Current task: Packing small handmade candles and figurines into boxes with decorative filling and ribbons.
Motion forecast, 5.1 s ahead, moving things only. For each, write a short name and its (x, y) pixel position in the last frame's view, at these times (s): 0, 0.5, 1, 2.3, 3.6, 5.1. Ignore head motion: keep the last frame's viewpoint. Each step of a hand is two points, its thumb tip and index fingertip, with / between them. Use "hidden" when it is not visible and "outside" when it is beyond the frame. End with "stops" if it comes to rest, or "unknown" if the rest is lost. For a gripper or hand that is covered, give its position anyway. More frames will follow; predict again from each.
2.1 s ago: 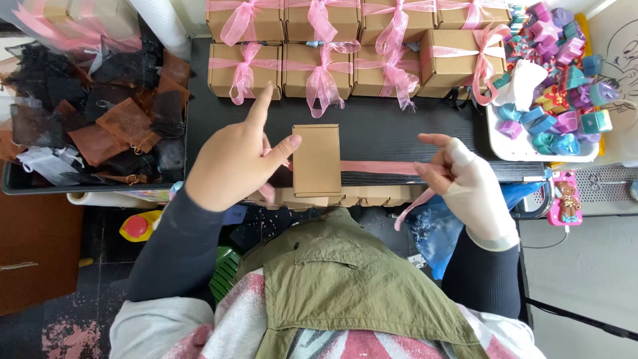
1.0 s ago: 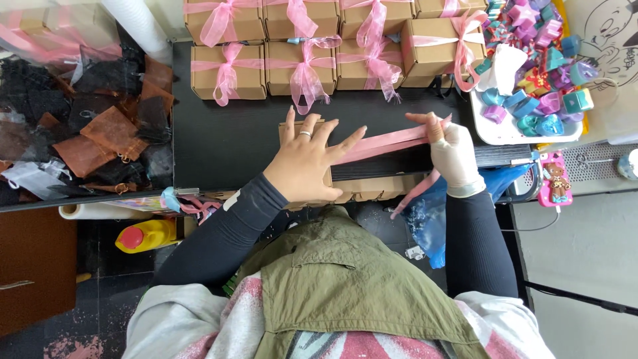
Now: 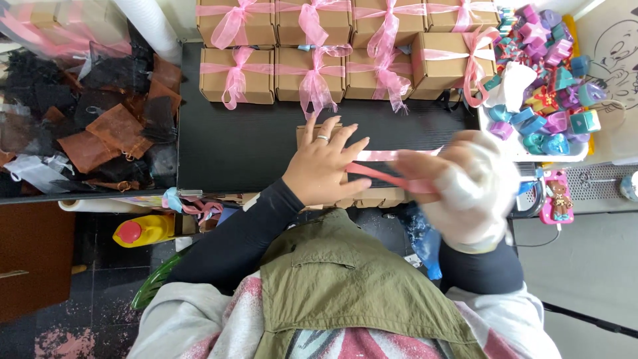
small brown cardboard box: (319, 162) (323, 158) (324, 159) (362, 169) (368, 185) (395, 182)
pink satin ribbon: (371, 168) (354, 170) (352, 165) (354, 174) (356, 189) (386, 182)
left hand: (366, 189)/(365, 141) (357, 159)/(368, 125) (358, 155)/(366, 115) (340, 166)/(342, 117) (311, 176)/(324, 139) (339, 221)/(360, 198)
right hand: (396, 170)/(401, 160) (409, 253)/(348, 214) (366, 147)/(366, 137) (372, 182)/(372, 197) (392, 192)/(386, 184) (425, 173)/(401, 162)

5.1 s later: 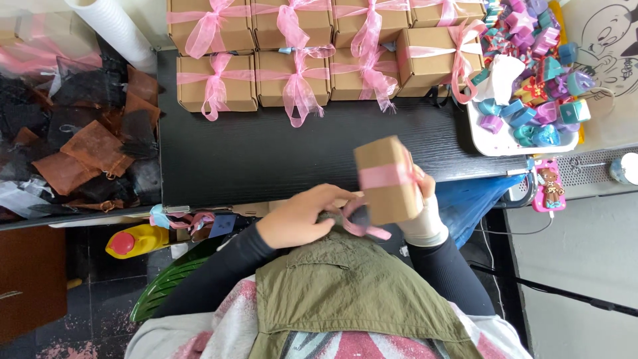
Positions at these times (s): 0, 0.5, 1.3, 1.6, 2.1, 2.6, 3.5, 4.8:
small brown cardboard box: (388, 181) (338, 188) (327, 168) (331, 168) (325, 164) (324, 165) (337, 169) (337, 169)
pink satin ribbon: (379, 181) (339, 188) (334, 160) (353, 158) (351, 157) (321, 153) (331, 156) (340, 157)
left hand: (333, 222)/(354, 197) (315, 183)/(313, 156) (311, 163)/(291, 129) (325, 174)/(321, 164) (351, 194)/(351, 161) (233, 117)/(224, 96) (334, 166)/(326, 164) (347, 161)/(328, 164)
right hand: (417, 169)/(393, 159) (370, 181)/(360, 185) (362, 145)/(351, 171) (365, 142)/(353, 168) (366, 143)/(352, 161) (363, 144)/(342, 161) (363, 127)/(356, 135) (410, 293)/(408, 259)

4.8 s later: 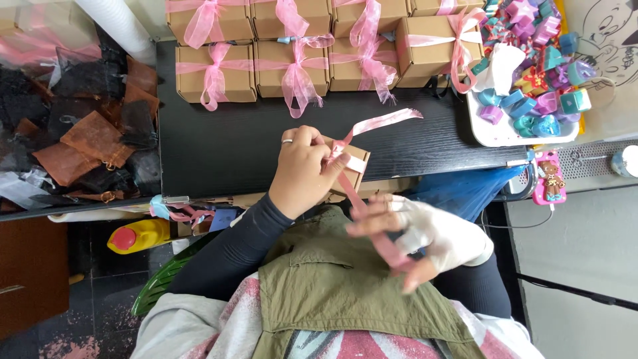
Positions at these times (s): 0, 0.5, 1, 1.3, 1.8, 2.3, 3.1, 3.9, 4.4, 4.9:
small brown cardboard box: (337, 167) (323, 157) (319, 156) (319, 158) (322, 159) (323, 160) (319, 147) stops
pink satin ribbon: (340, 155) (328, 159) (323, 158) (322, 160) (323, 162) (321, 163) (314, 151) (312, 149) (312, 152) (313, 154)
left hand: (347, 158)/(328, 161) (333, 186)/(325, 149) (317, 169)/(287, 145) (308, 169)/(286, 183) (294, 166)/(282, 177) (280, 155)/(261, 167) (308, 174)/(285, 166) (255, 164)/(261, 163) (274, 172)/(280, 170) (310, 149)/(321, 128)
right hand: (411, 291)/(409, 257) (347, 199)/(353, 195) (341, 161)/(352, 130) (350, 153)/(350, 135) (360, 172)/(332, 156) (353, 174)/(326, 157) (327, 184)/(319, 146) (336, 168)/(325, 151) (335, 170)/(325, 153) (338, 174)/(327, 159)

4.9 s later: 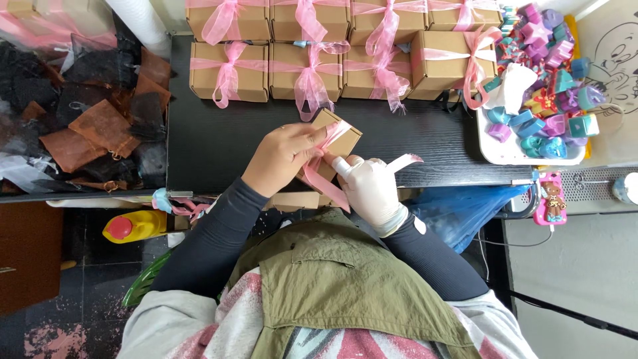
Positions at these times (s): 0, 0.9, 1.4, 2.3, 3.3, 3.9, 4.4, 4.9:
small brown cardboard box: (328, 148) (339, 159) (337, 157) (341, 165) (337, 164) (339, 164) (360, 154) (363, 73)
pink satin ribbon: (321, 155) (344, 170) (344, 162) (346, 164) (340, 170) (342, 170) (367, 159) (365, 90)
left hand: (319, 149)/(332, 129) (345, 176)/(364, 145) (347, 159)/(346, 130) (342, 169)/(344, 149) (306, 170)/(287, 162) (313, 176)/(302, 176) (280, 162)/(276, 150) (272, 154)/(267, 149)
right hand: (343, 176)/(334, 161) (380, 141)/(393, 159) (331, 199)/(347, 197) (353, 178)/(359, 148) (397, 155)/(394, 170) (370, 166)/(392, 139) (364, 184)/(356, 131) (348, 112)/(351, 44)

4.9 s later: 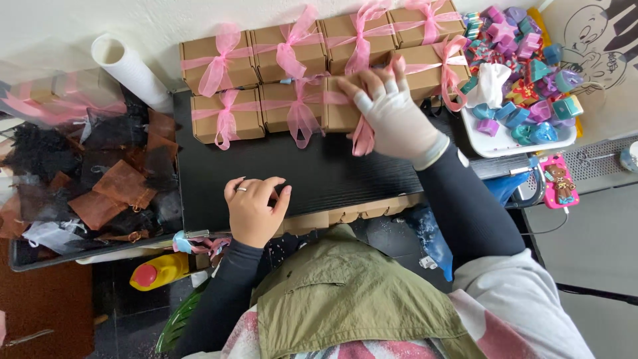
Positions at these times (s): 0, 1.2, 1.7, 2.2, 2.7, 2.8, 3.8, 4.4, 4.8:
small brown cardboard box: (359, 104) (362, 80) stops
pink satin ribbon: (363, 118) (368, 72) stops
small brown cardboard box: hidden (377, 212) (385, 209) (406, 219) (425, 220) (405, 209) (323, 142) (337, 135) (337, 135)
blue plastic bag: (439, 231) (439, 231) (439, 231) (439, 231) (439, 231) (439, 231) (468, 210) (486, 212) (488, 206)
left hand: (287, 187)/(281, 184) (295, 187)/(293, 187) (297, 186)/(294, 185) (333, 222)/(329, 218) (390, 248)/(396, 211) (385, 246)/(388, 193) (328, 187)/(299, 145) (428, 255)/(432, 246) (424, 229)/(423, 221)
right hand: (351, 138)/(344, 79) (381, 213)/(392, 202) (403, 199)/(400, 195) (432, 218)/(418, 208) (456, 218)/(428, 201) (475, 218)/(439, 217) (473, 207)/(489, 206) (442, 198)/(432, 205) (446, 206)/(434, 209)

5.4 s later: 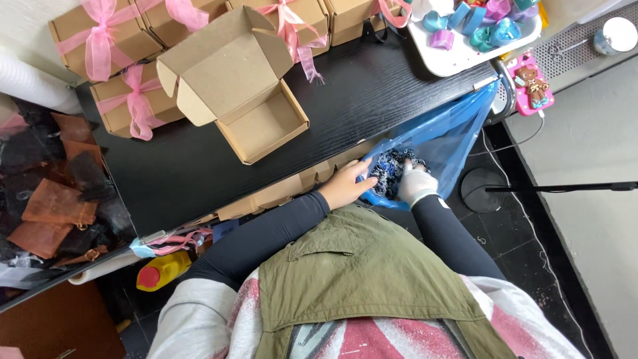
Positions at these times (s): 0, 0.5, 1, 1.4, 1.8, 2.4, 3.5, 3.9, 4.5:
blue plastic bag: (434, 150) (435, 146) (441, 145) (438, 145) (445, 142) (444, 140) (439, 144) (434, 142) (424, 149)
handful of shredded paper filling: hidden (392, 164) (383, 167) (427, 151) (415, 149) (405, 158) (389, 179) (401, 161) (485, 134)
left hand: (374, 181)/(374, 158) (372, 174)/(369, 151) (376, 179)/(367, 162) (370, 181)/(364, 174) (371, 177)/(366, 166) (371, 179)/(367, 166) (380, 182)/(377, 177) (377, 179)/(373, 179) (374, 187)/(375, 170)
right hand: (404, 188)/(411, 161) (382, 174)/(400, 158) (373, 171)/(377, 161) (438, 137)/(424, 143) (421, 138)/(410, 138) (396, 165)/(400, 152) (389, 190)/(377, 161) (395, 165)/(386, 158) (500, 120)/(487, 123)

